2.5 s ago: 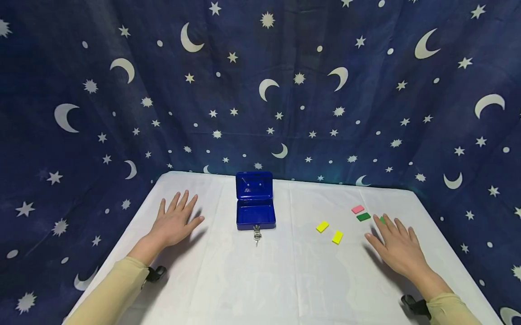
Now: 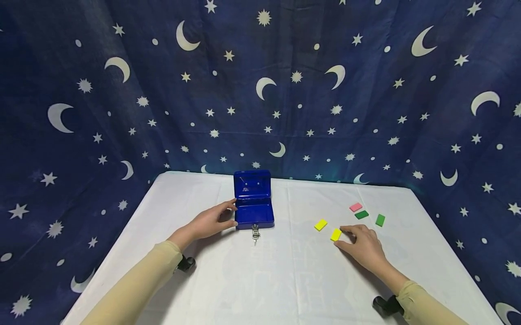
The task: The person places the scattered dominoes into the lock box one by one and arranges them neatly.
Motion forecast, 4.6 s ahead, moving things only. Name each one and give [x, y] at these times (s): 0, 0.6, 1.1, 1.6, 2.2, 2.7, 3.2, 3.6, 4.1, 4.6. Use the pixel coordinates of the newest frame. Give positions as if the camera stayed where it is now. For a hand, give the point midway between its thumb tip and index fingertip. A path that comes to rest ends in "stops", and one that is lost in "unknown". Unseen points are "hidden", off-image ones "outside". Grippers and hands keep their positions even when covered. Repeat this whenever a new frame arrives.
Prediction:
yellow domino: [336, 235] [336, 235] [335, 235] [336, 235] [327, 218] [294, 202] [261, 201] [247, 206] [241, 212] [241, 214]
right hand: [341, 238] [341, 240] [341, 239] [342, 239] [331, 220] [297, 205] [264, 203] [250, 208] [244, 213] [244, 215]

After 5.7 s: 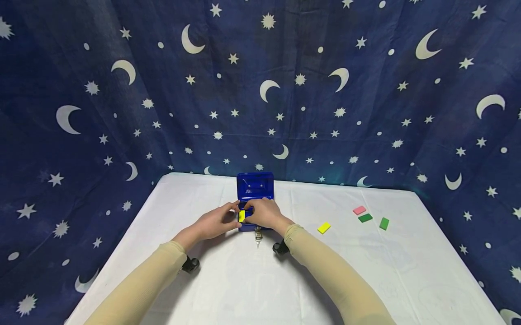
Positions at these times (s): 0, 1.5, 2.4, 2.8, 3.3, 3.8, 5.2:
right hand: [245, 216] [317, 223] [331, 231] stops

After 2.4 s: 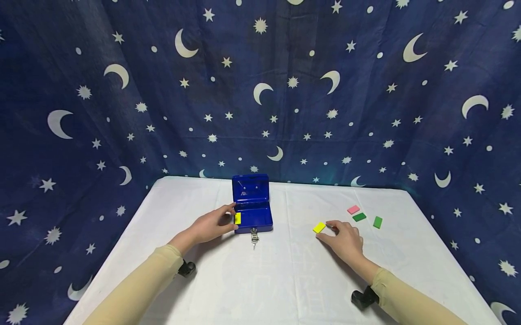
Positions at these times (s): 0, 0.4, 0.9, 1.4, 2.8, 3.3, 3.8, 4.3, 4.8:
yellow domino: [319, 227] [319, 227] [319, 227] [319, 227] [319, 226] [319, 226] [316, 221] [305, 209] [288, 203]
right hand: [325, 231] [325, 231] [325, 231] [324, 231] [325, 231] [325, 231] [321, 225] [310, 212] [292, 205]

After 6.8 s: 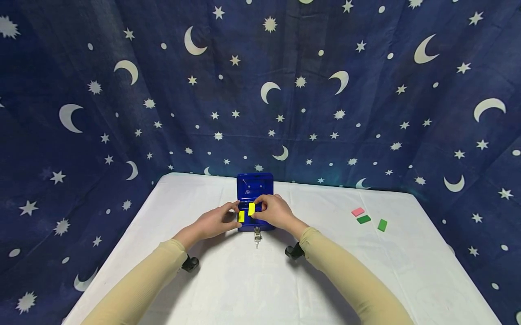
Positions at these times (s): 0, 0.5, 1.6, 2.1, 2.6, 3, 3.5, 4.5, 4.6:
right hand: [255, 211] [251, 214] [250, 218] [250, 217] [250, 217] [251, 214] [268, 208] [341, 202] [347, 203]

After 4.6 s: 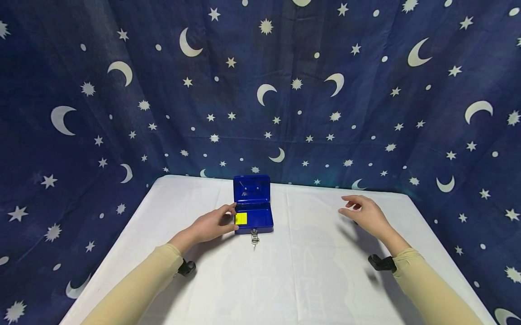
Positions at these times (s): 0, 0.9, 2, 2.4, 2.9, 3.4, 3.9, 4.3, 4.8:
right hand: [343, 204] [382, 222] [384, 228] stops

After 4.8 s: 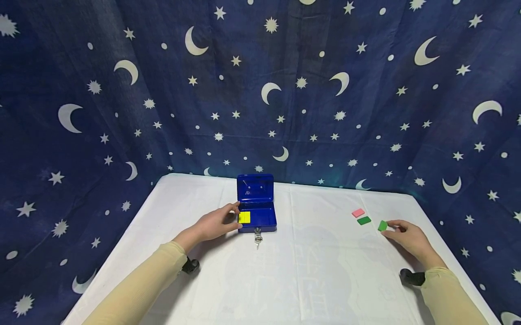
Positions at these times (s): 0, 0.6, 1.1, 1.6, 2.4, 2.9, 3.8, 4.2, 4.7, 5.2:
light green domino: [383, 226] [363, 209] [326, 205] [298, 205] [275, 206] [264, 209] [257, 213] stops
right hand: [389, 229] [368, 211] [329, 206] [301, 207] [278, 207] [267, 210] [259, 215] stops

